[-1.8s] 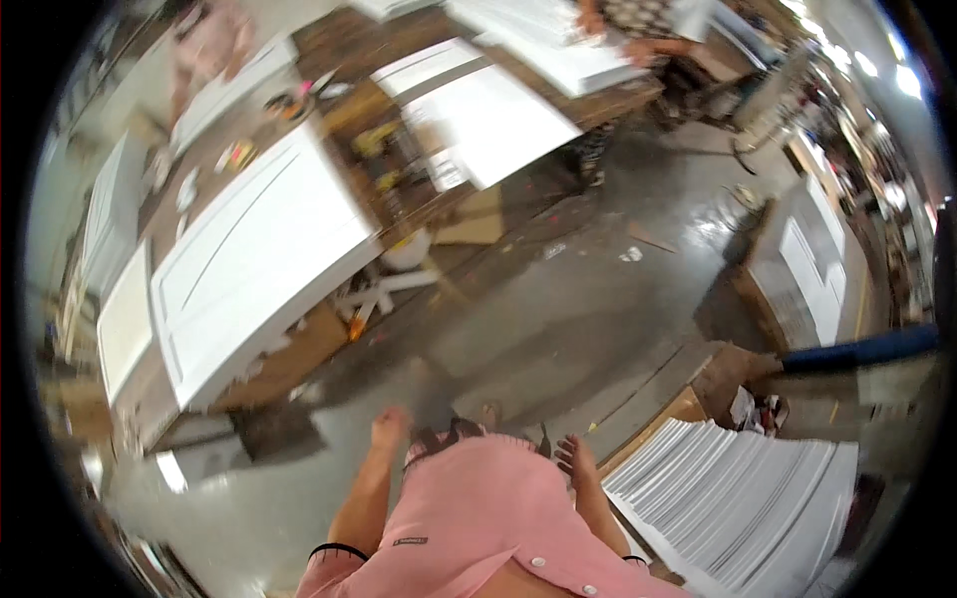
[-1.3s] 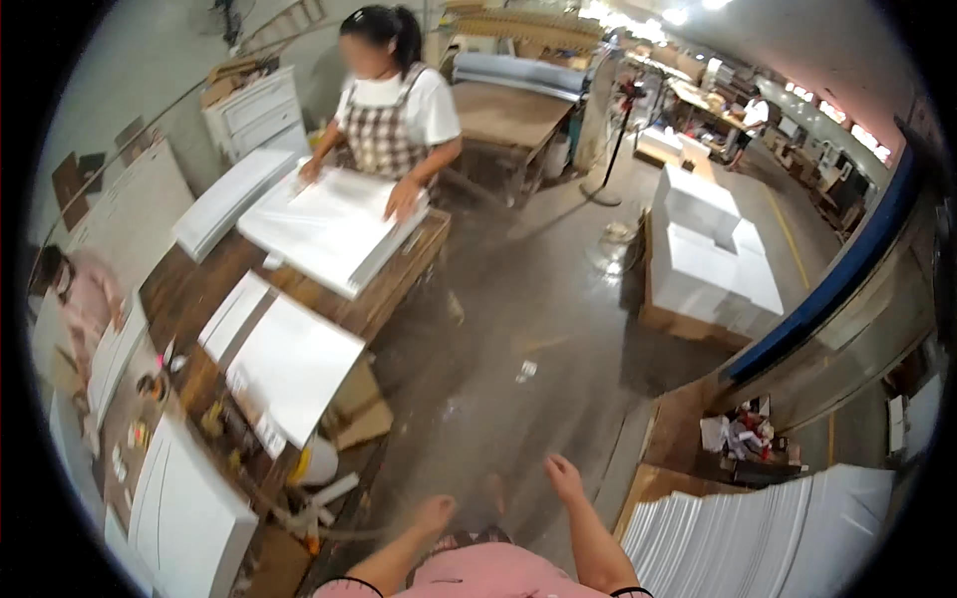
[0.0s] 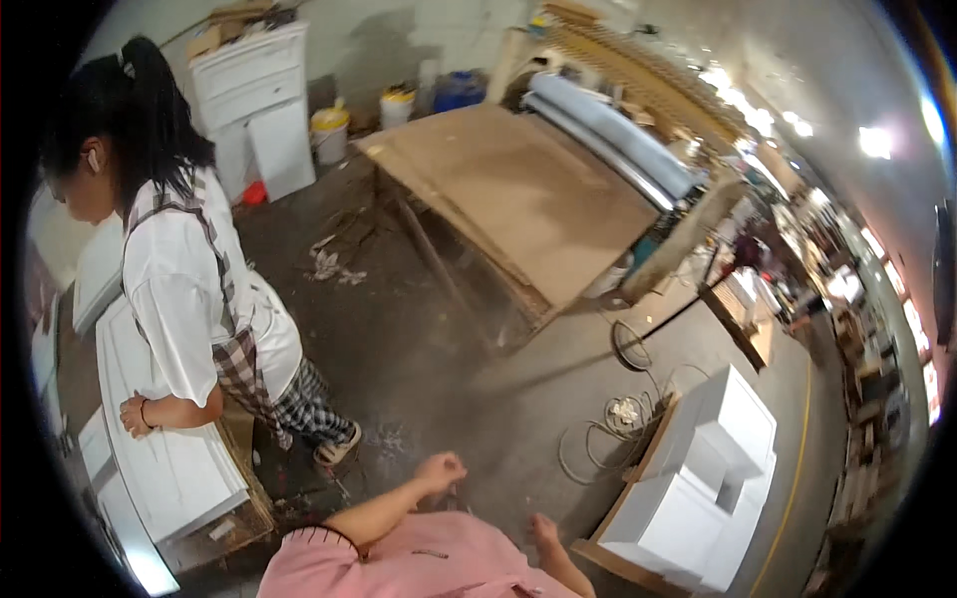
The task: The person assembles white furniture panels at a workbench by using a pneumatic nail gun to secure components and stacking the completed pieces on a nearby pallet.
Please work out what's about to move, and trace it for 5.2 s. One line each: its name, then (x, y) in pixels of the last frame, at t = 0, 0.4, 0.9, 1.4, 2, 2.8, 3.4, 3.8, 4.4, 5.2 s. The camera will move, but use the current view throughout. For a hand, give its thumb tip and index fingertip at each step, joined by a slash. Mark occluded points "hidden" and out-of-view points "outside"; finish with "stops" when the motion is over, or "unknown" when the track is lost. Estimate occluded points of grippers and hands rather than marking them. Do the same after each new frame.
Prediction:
stack of white door panels: (97, 269) (97, 269) (97, 269) (97, 269) (97, 269) (97, 269) (97, 269) (97, 269) (117, 250) (128, 254)
left hand: (465, 472)/(458, 470) (450, 308)/(448, 309) (352, 233)/(351, 241) (241, 187)/(247, 191) (176, 230)/(182, 252) (208, 201)/(198, 225) (245, 153)/(254, 168) (222, 159)/(232, 168) (171, 181)/(180, 190) (181, 179)/(186, 196)
right hand: (534, 514)/(530, 517) (524, 439)/(521, 447) (452, 198)/(451, 206) (369, 199)/(373, 206) (232, 150)/(232, 156) (121, 209)/(122, 217) (79, 245)/(79, 252) (83, 247)/(82, 255) (76, 270)/(72, 276) (79, 271)/(86, 276)

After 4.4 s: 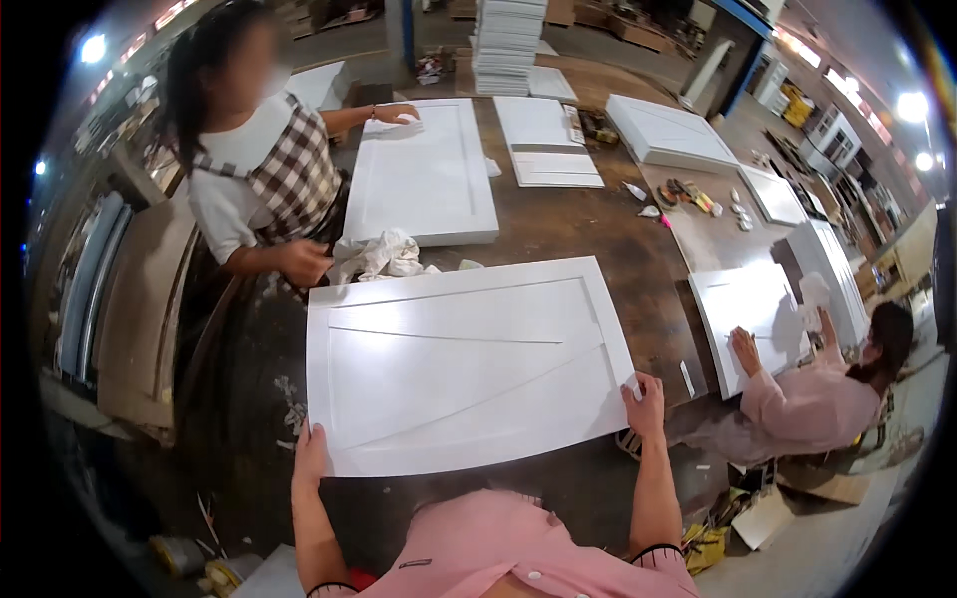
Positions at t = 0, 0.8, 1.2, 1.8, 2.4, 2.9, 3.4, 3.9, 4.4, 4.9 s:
stack of white door panels: (467, 366) (450, 369) (457, 422) (472, 403) (492, 372) (478, 359) (424, 406) (269, 475) (204, 451) (180, 346)
left hand: (317, 422)/(313, 410) (301, 415)/(320, 416) (292, 412)/(312, 417) (264, 375)/(299, 364) (256, 404)/(265, 375) (293, 389)/(303, 372) (250, 426)/(274, 403) (203, 529)/(211, 516) (190, 555)/(195, 543) (133, 427)/(143, 423)
right hand: (625, 386)/(635, 374) (625, 396)/(612, 404) (618, 433)/(597, 441) (652, 419)/(625, 410) (704, 347)/(688, 332) (688, 337)/(671, 327) (623, 361)/(608, 348) (383, 396)/(385, 381) (233, 340)/(244, 346) (237, 249)/(244, 260)

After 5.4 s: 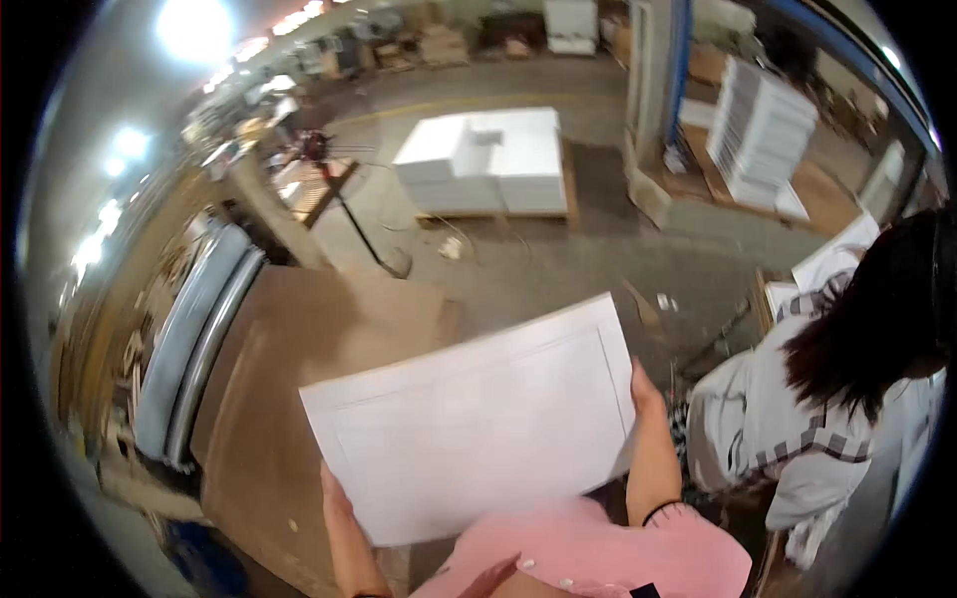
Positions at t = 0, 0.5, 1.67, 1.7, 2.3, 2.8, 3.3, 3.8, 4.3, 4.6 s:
stack of white door panels: (476, 426) (533, 280) (749, 185) (755, 186) (835, 214) (882, 254) (890, 275) stops
right hand: (632, 359)/(617, 363) (663, 283)/(657, 294) (799, 229)/(794, 235) (804, 228)/(801, 234) (864, 234)/(866, 247) (911, 300)/(904, 317) (910, 329)/(910, 349) (872, 256)/(871, 266) (872, 244)/(870, 257) (873, 236)/(874, 251)

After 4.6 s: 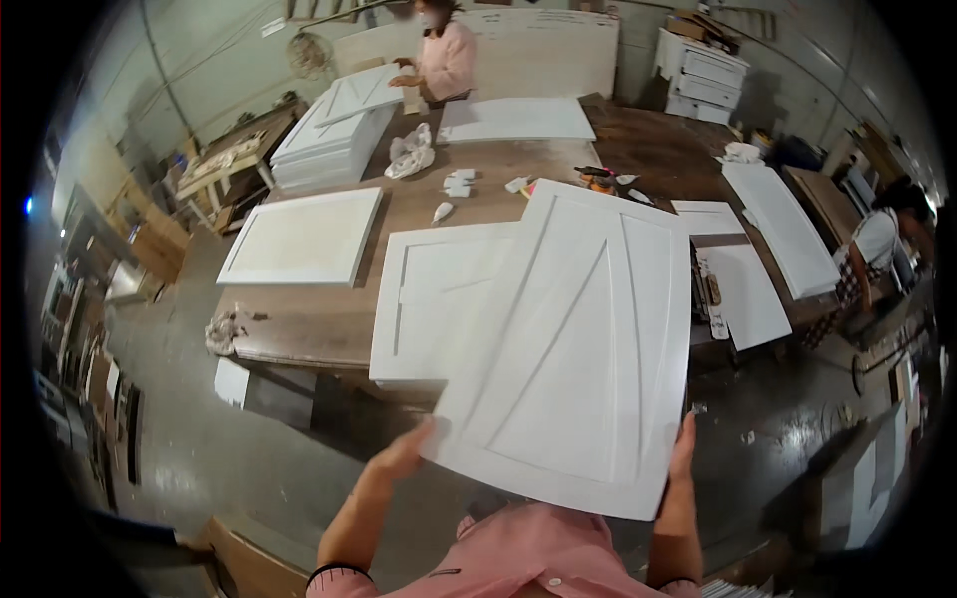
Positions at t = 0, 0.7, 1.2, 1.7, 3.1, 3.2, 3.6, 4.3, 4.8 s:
stack of white door panels: (576, 344) (590, 352) (610, 365) (598, 365) (576, 346) (556, 336) (520, 311) (521, 296) (513, 291)
left hand: (430, 418)/(451, 429) (459, 418)/(473, 405) (476, 452)/(465, 454) (589, 252)/(595, 233) (450, 223)/(458, 241) (391, 239)/(407, 253) (321, 294)/(337, 305) (348, 321)/(376, 326) (354, 347)/(362, 340)
right hand: (694, 412)/(661, 398) (634, 520)/(618, 486) (672, 504)/(665, 474) (621, 522)/(615, 497) (735, 459)/(711, 443) (735, 401)/(709, 390) (676, 256)/(662, 274) (690, 297)/(670, 305) (704, 313)/(694, 309)

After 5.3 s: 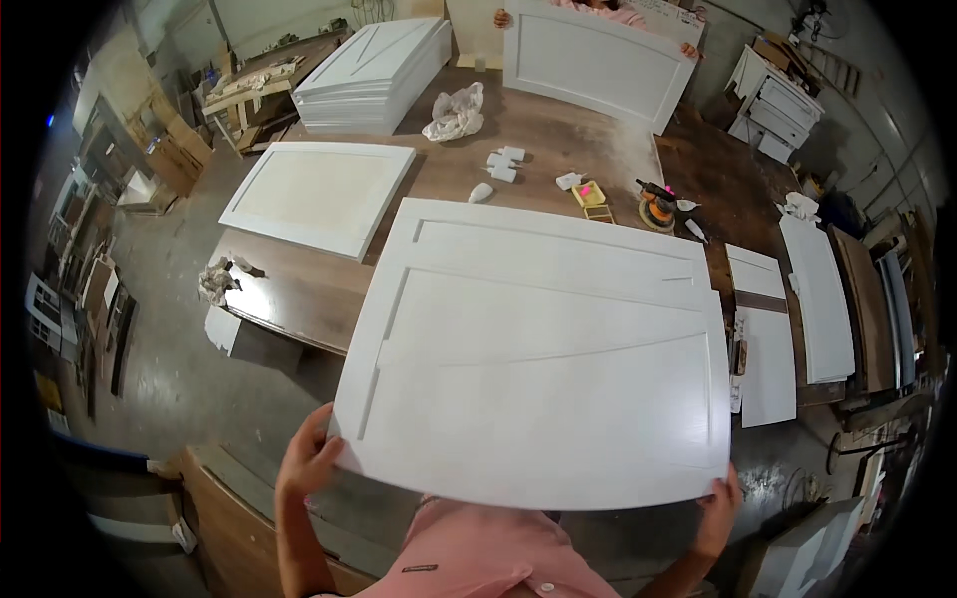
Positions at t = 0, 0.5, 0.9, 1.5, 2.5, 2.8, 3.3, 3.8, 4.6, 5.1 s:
stack of white door panels: (538, 339) (536, 365) hidden hidden hidden hidden hidden hidden hidden hidden
white door panel: (538, 359) (576, 228) (569, 296) (585, 327) (595, 330) (594, 329) (584, 328) stops
clear template with wooden handle: (740, 356) (741, 358) (742, 359) (743, 361) (709, 337) (719, 324) stops
white strip: hidden hidden hidden hidden hidden hidden (758, 311) (761, 335) (767, 343) (768, 365)
dark brown strip: (761, 302) (761, 302) (761, 302) (761, 302) (761, 302) (761, 302) (757, 328) (750, 350) (757, 355) (759, 357)
left hand: (336, 442)/(334, 410) (325, 221)/(348, 216) (347, 252)/(349, 251) (553, 375)/(557, 342) (676, 426)/(683, 407) (671, 406)/(673, 392) (655, 400)/(652, 398) (658, 397)/(658, 390) (669, 396)/(670, 390) (774, 386)/(772, 359)
right hand: (724, 480)/(724, 462) (778, 317)/(768, 306) (761, 319)/(753, 322) (744, 354)/(753, 347) (699, 323)/(698, 311) (728, 303)/(722, 288) (741, 343)/(751, 323) (749, 365)/(754, 353) (782, 372)/(784, 363) (787, 369)/(750, 399)

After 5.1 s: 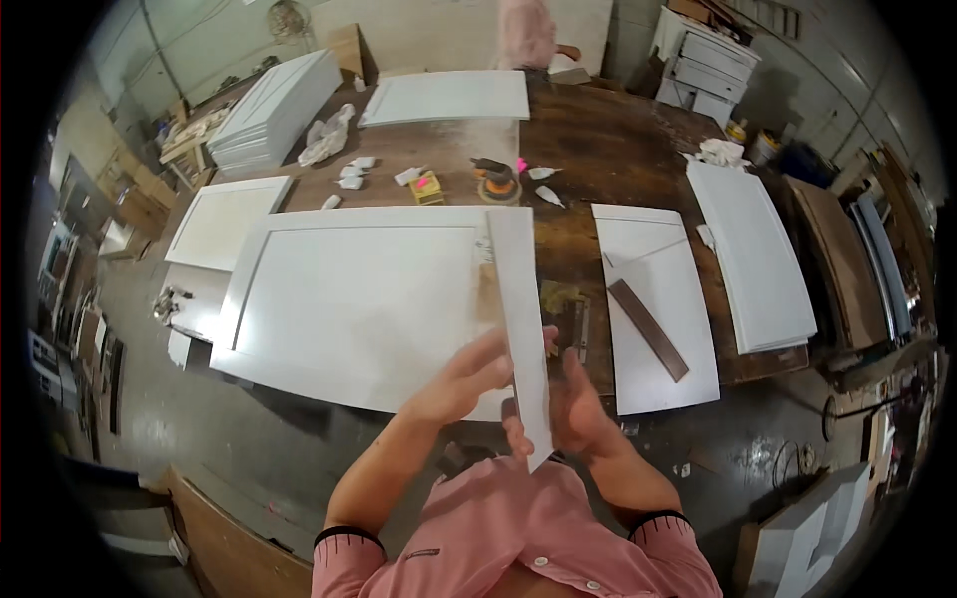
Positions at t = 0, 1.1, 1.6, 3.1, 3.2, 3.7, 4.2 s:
white strip: (520, 336) (442, 307) (445, 313) (454, 309) (453, 307) (449, 311) hidden
yellow pneumatic nail gun: (567, 311) (567, 311) (567, 311) (567, 311) (567, 311) (576, 320) (535, 224)
left hand: (511, 366)/(528, 328) (460, 301)/(437, 287) (458, 297)/(439, 286) (450, 317)/(462, 245) (452, 315)/(458, 241) (449, 304)/(439, 246) unknown
right hand: (583, 342)/(500, 382) (475, 295)/(475, 276) (473, 298)/(472, 279) (481, 306)/(483, 273) (520, 281)/(518, 261) (544, 311)/(570, 291) (522, 221)/(515, 194)

